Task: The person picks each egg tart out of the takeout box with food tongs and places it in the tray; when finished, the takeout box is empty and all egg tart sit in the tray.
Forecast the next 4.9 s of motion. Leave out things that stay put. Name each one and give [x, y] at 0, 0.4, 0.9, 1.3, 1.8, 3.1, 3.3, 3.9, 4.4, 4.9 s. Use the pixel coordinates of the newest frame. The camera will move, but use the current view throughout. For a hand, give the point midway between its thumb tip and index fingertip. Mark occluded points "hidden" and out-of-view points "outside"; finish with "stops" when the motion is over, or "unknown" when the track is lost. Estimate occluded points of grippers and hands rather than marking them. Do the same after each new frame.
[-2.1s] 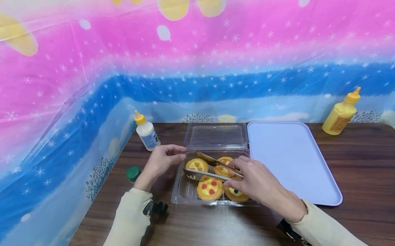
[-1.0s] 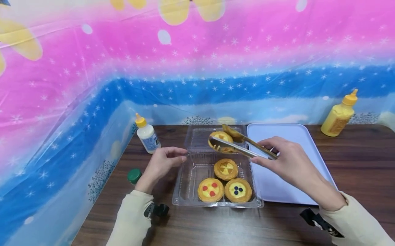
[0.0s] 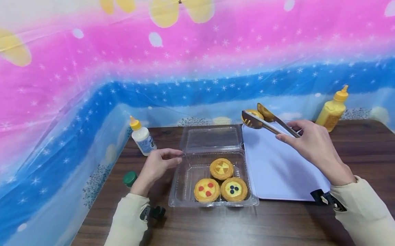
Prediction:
metal food tongs: [273, 125] [275, 126] [276, 129] [276, 131] [276, 130] [253, 152] [248, 159] [240, 174] [238, 178] [235, 179]
egg tart with yellow fruit pieces: [252, 118] [257, 120] [259, 125] [259, 127] stops
right hand: [274, 130] [276, 131] [276, 135] [275, 136] [276, 135] [254, 155] [250, 161] [243, 172] [240, 177] [236, 178]

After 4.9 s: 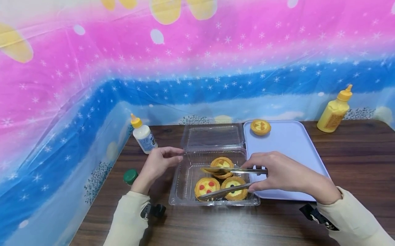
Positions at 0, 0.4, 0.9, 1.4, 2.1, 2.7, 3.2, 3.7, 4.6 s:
metal food tongs: [236, 178] [232, 180] [230, 181] [230, 181] [240, 164] [270, 141] [290, 132] [303, 127] [308, 130]
egg tart with red berries: [207, 189] [207, 189] [207, 189] [208, 187] [211, 166] [241, 140] [263, 127] [279, 122] [288, 125]
right hand: [238, 177] [234, 178] [232, 179] [233, 180] [243, 165] [274, 146] [293, 137] [304, 134] [308, 137]

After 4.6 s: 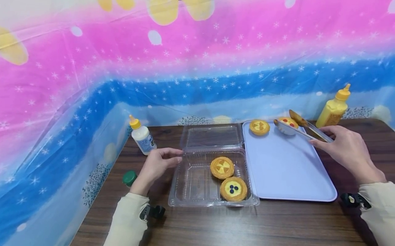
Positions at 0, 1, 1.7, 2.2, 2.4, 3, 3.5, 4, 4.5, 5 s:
metal food tongs: [306, 130] [298, 126] [262, 145] [246, 163] [243, 168] [242, 170] [239, 171] [238, 172] [238, 173] [235, 174]
egg tart with yellow fruit wedges: [222, 167] [222, 167] [222, 167] [222, 167] [222, 167] [222, 167] [220, 169] [218, 169] [218, 169] [215, 171]
right hand: [306, 137] [298, 133] [264, 149] [249, 166] [247, 170] [244, 174] [242, 173] [242, 175] [242, 177] [238, 179]

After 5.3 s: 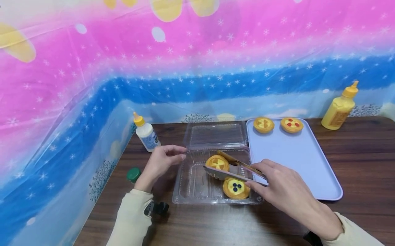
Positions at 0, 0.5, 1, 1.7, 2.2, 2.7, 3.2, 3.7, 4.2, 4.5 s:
metal food tongs: [238, 171] [248, 158] [273, 140] [296, 133] [293, 138] [287, 144] [287, 144] [289, 144] stops
egg tart with yellow fruit wedges: [217, 166] [224, 151] [245, 133] [271, 124] [270, 131] [266, 139] stops
right hand: [242, 174] [252, 162] [276, 147] [298, 139] [295, 144] [289, 149] stops

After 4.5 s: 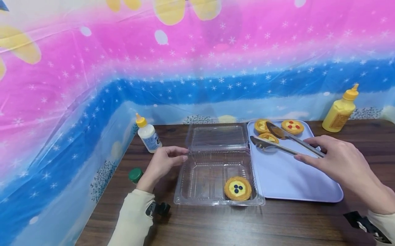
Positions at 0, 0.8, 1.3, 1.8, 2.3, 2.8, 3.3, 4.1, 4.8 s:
metal food tongs: [288, 143] [274, 166] [266, 176] [263, 180] [260, 179] [261, 180] [261, 179] [283, 153] [310, 138]
egg tart with blueberries: [238, 189] [238, 189] [238, 189] [238, 189] [238, 189] [238, 189] [238, 185] [250, 152] [280, 133]
right hand: [291, 149] [275, 166] [267, 174] [264, 178] [262, 178] [262, 179] [262, 178] [285, 157] [313, 144]

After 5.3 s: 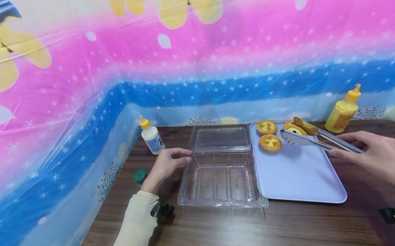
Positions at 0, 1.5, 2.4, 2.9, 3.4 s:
metal food tongs: [322, 138] [328, 145] [351, 135] hidden hidden
egg tart with blueberries: [295, 133] [301, 143] stops
right hand: [324, 144] [328, 149] [354, 138] unknown

